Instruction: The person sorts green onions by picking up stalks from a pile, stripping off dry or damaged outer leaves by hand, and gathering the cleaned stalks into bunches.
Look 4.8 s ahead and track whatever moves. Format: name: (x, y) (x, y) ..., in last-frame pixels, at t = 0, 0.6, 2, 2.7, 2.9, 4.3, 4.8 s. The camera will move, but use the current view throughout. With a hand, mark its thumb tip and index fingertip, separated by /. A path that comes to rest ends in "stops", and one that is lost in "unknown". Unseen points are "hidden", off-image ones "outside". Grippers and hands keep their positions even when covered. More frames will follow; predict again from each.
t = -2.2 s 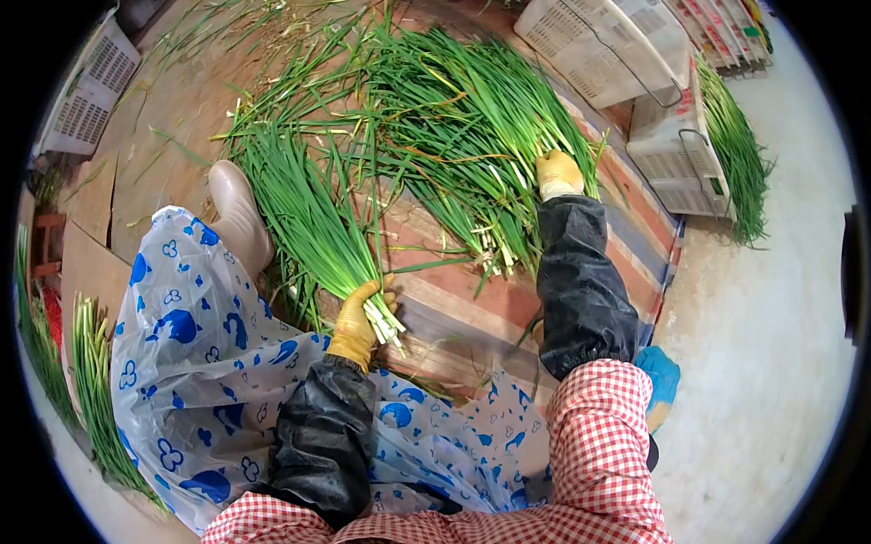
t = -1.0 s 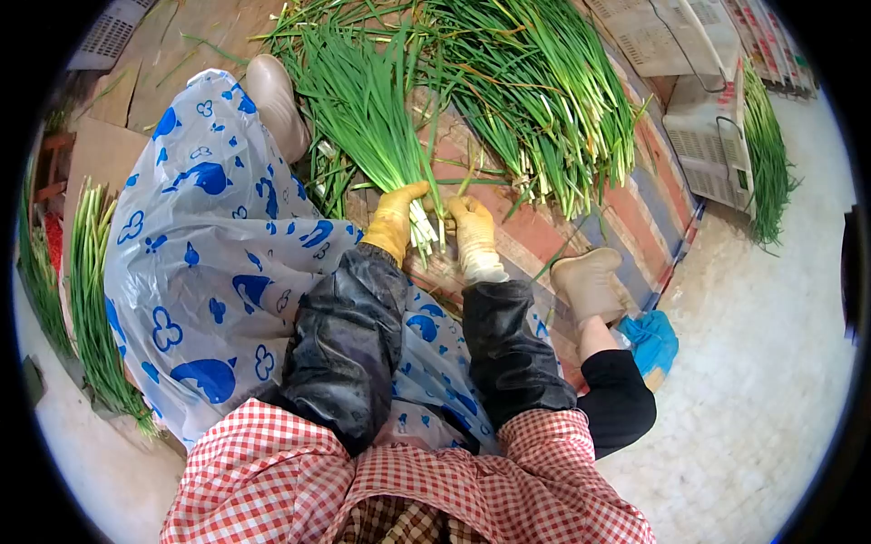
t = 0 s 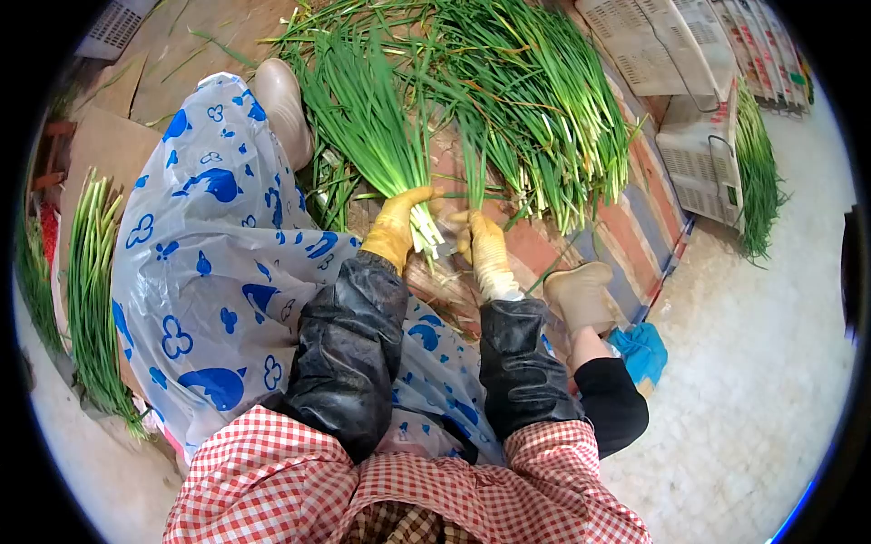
bunch of green onions: (374, 129) (401, 132) (380, 133) (390, 137) (381, 134) (387, 123) (395, 124)
green onion stalk: (474, 156) (445, 150) hidden hidden hidden hidden hidden
yellow onion leaf: hidden hidden (434, 130) (448, 172) (455, 193) hidden hidden
green onion stalk: hidden hidden hidden hidden hidden (564, 77) (451, 126)
left hand: (430, 188)/(438, 191) (451, 202)/(452, 207) (429, 186)/(440, 188) (435, 194)/(436, 198) (434, 195)/(435, 200) (434, 193)/(446, 189) (444, 187)/(453, 193)
right hand: (476, 210)/(459, 215) (464, 233)/(451, 235) (465, 234)/(475, 234) (457, 211)/(451, 218) (468, 241)/(462, 250) (583, 136)/(586, 144) (465, 240)/(468, 233)

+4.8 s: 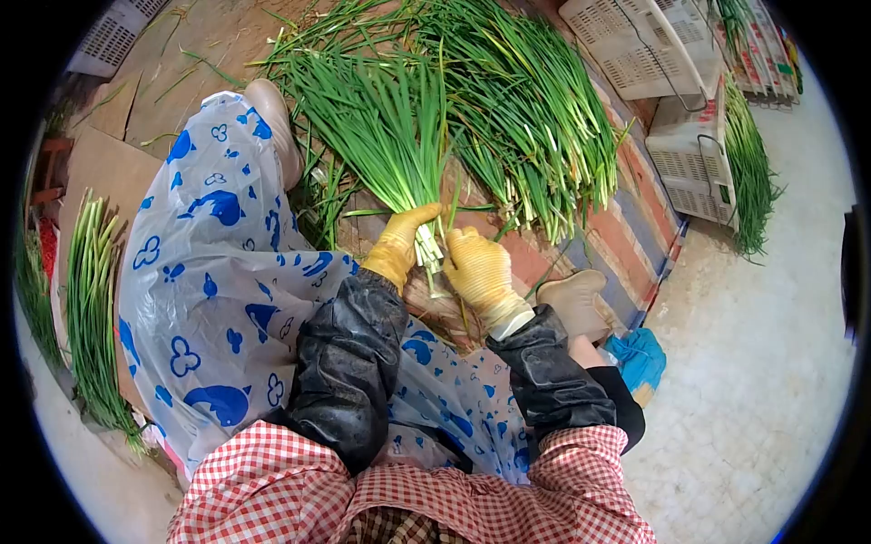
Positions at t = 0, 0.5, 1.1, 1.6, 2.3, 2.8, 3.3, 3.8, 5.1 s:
bunch of green onions: (384, 143) (372, 135) (367, 133) (341, 107) (352, 133) (364, 140) (363, 145) (356, 145) (307, 122)
green onion stalk: hidden hidden hidden hidden (571, 91) (469, 140) (436, 167) (445, 139) (420, 165)
left hand: (434, 203)/(442, 208) (413, 193)/(426, 194) (410, 193)/(421, 190) (405, 176)/(393, 174) (414, 193)/(417, 195) (426, 195)/(440, 196) (428, 207)/(433, 208) (410, 202)/(424, 199) (378, 163)/(375, 163)
right hand: (455, 253)/(458, 246) (564, 214)/(569, 219) (567, 146)/(570, 152) (479, 290)/(482, 284) (573, 134)/(576, 134) (477, 216)/(490, 212) (451, 231)/(451, 234) (463, 213)/(469, 213) (409, 241)/(425, 243)

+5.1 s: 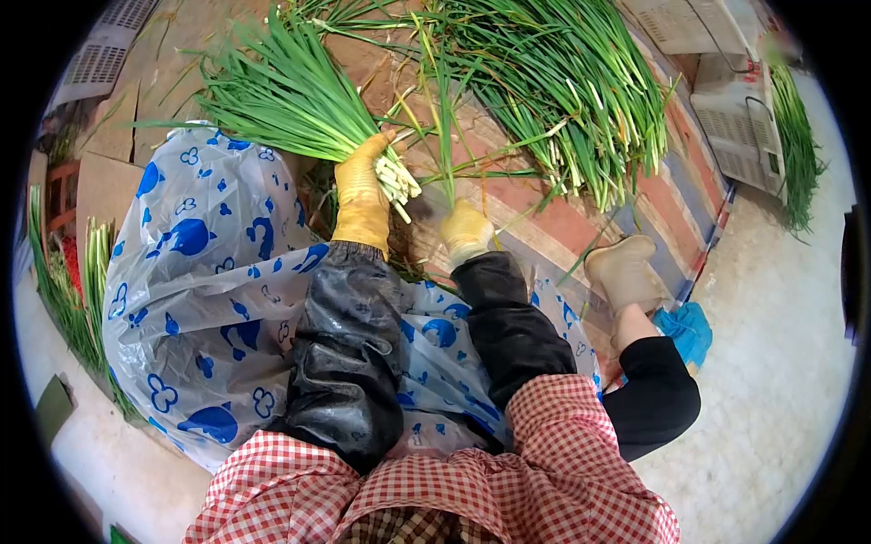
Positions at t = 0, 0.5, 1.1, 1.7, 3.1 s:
bunch of green onions: (302, 102) (337, 112) (386, 101) (336, 132) (653, 164)
green onion stalk: (445, 129) (456, 134) (455, 106) hidden hidden
left hand: (390, 136)/(388, 135) (420, 166)/(426, 164) (459, 181)/(460, 181) (414, 175)/(419, 178) (469, 316)/(504, 240)
right hand: (439, 213)/(458, 214) (464, 197)/(456, 192) (469, 198)/(469, 198) (597, 248)/(585, 242) (640, 214)/(615, 182)

